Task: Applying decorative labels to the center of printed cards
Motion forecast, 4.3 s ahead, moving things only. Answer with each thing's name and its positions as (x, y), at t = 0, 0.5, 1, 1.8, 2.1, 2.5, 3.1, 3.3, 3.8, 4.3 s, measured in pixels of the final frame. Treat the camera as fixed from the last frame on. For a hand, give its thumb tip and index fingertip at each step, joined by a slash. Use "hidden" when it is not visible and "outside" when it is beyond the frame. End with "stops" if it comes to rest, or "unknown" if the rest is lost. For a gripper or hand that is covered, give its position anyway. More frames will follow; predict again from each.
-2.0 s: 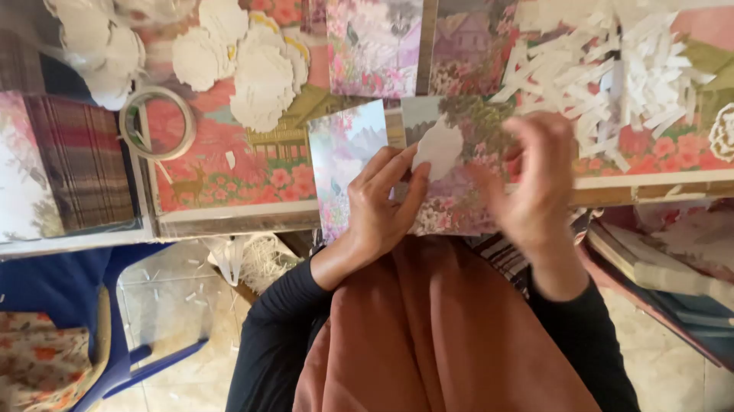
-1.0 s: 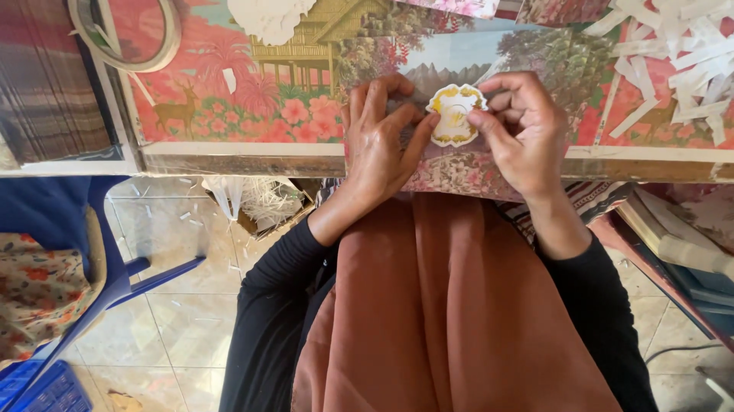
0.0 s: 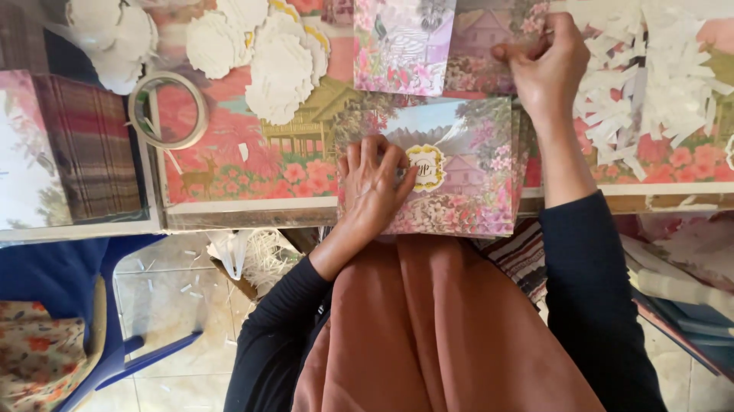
white and gold monogram label: hidden hidden hidden (469, 156) (488, 170) (490, 159) (504, 176) (506, 174) (489, 168) (432, 217)
floral printed gatefold card: (450, 40) (488, 99) (420, 170) stops
left hand: (415, 168)/(400, 167) (262, 85)/(255, 81) (203, 69)/(173, 40) (452, 171)/(457, 162) (473, 181)/(475, 177) (477, 174)/(474, 180) (485, 185)/(489, 179) (486, 181)/(491, 172) (478, 181)/(476, 183) (429, 192)/(417, 205)
right hand: (516, 44)/(536, 43) (570, 137)/(582, 112) (554, 134)/(579, 135) (460, 148)/(468, 141) (500, 149)/(492, 136) (489, 147)/(485, 150) (512, 146)/(504, 139) (514, 152)/(506, 136) (484, 164)/(485, 160) (421, 244)/(469, 173)

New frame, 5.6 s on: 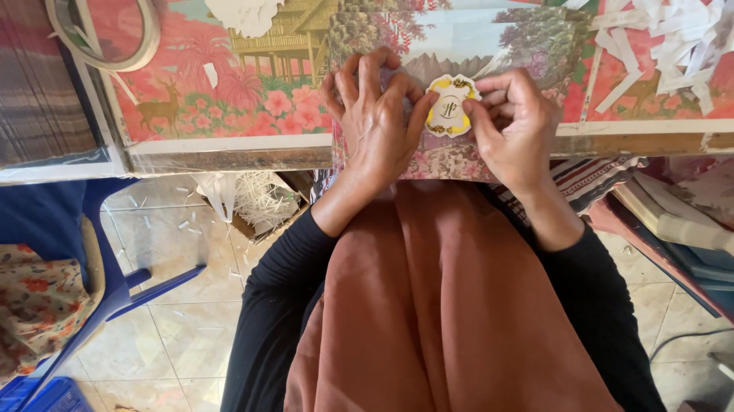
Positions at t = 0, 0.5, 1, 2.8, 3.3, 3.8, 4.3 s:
floral printed gatefold card: hidden hidden outside (437, 141) stops
left hand: (438, 92)/(411, 102) (437, 123)/(436, 82) (442, 113)/(437, 67) (171, 61)/outside unknown

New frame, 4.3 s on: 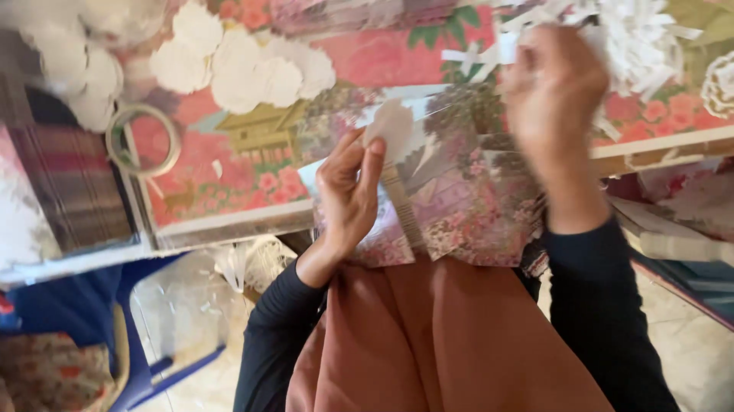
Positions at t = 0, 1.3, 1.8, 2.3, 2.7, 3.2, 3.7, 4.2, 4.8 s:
white and gold monogram label: (390, 128) (424, 154) (455, 103) (485, 47) (489, 35) (453, 133) (438, 129) (416, 144) (410, 145)
floral printed gatefold card: (401, 200) (401, 200) (423, 147) (422, 148) (418, 152) (416, 145) (406, 145) (414, 141) (412, 140)
left hand: (377, 144)/(364, 181) (404, 180)/(418, 151) (412, 155)/(387, 108) (413, 162)/(391, 111) (410, 164)/(390, 114) (408, 155)/(395, 118) (378, 134)/(384, 139) (400, 143)/(388, 152) (397, 145)/(377, 150)
right hand: (535, 61)/(536, 54) (398, 189)/(420, 170) (477, 119)/(496, 103) (532, 92)/(529, 92) (490, 33)/(523, 31) (469, 127)/(479, 100) (455, 122)/(467, 110) (434, 132)/(442, 129) (422, 128)/(427, 125)

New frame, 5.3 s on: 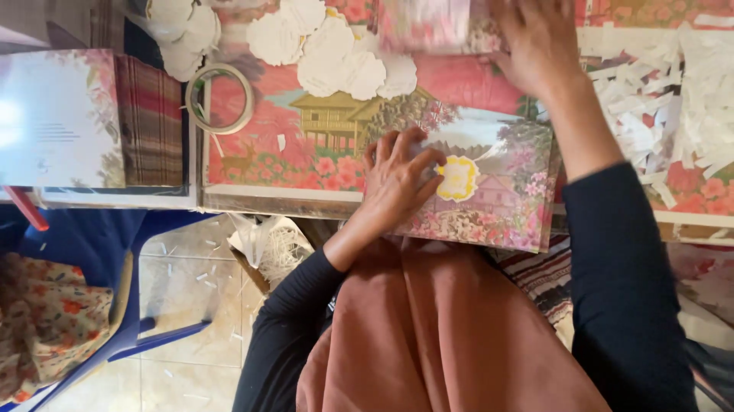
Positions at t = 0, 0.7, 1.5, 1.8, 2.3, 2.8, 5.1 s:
white and gold monogram label: hidden (366, 75) (496, 155) (488, 143) (472, 165) (450, 178) (453, 175)
floral printed gatefold card: hidden (478, 18) (478, 18) (478, 18) hidden hidden (471, 32)
left hand: (442, 172)/(440, 161) (363, 84)/(361, 79) (494, 174)/(496, 175) (478, 162)/(469, 173) (431, 175)/(429, 162) (436, 182)/(417, 194) (380, 93)/(378, 92)

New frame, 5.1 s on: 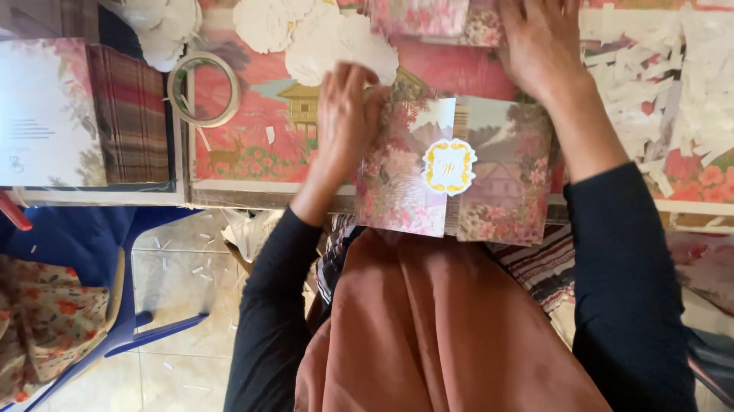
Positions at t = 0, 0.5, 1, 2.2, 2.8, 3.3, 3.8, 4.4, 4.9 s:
white and gold monogram label: hidden hidden (356, 79) (414, 97) (504, 164) (504, 156) (455, 166) (449, 173) (448, 172)
floral printed gatefold card: (464, 17) (462, 166) (462, 176) (462, 176) (462, 176) (462, 176) (447, 173) (448, 169) (452, 165)
left hand: (371, 83)/(370, 82) (347, 59)/(341, 45) (359, 104)/(339, 67) (402, 108)/(386, 123) (505, 185)/(498, 199) (496, 171)/(477, 189) (429, 167)/(421, 174) (435, 172)/(414, 186) (439, 173)/(408, 169)
right hand: (502, 41)/outside (489, 195)/(493, 177) (463, 248)/(488, 181) (514, 182)/(530, 158) (516, 160)/(515, 149) (481, 189)/(536, 146) (469, 169)/(481, 147) (458, 172)/(471, 159) (458, 170)/(469, 159)

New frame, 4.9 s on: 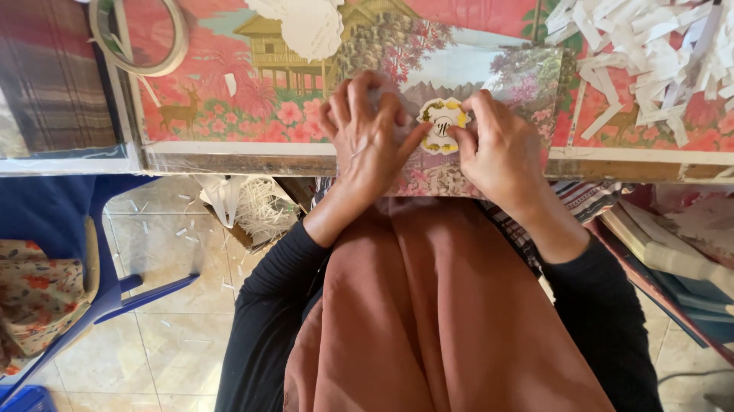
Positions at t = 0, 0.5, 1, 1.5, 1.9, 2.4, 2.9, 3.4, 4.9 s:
white and gold monogram label: hidden (315, 28) (283, 21) (487, 108) (513, 120) (518, 93) (495, 95) (446, 117) (440, 116)
floral printed gatefold card: hidden hidden (468, 95) (457, 121) (457, 121) (457, 121) (456, 123) (444, 121) (447, 121)
left hand: (432, 128)/(397, 123) (340, 39)/(298, 2) (277, 17)/(266, 18) (470, 125)/(464, 133) (516, 155)/(510, 163) (507, 129)/(501, 135) (415, 99)/(421, 102) (434, 115)/(413, 126) (316, 23)/outside

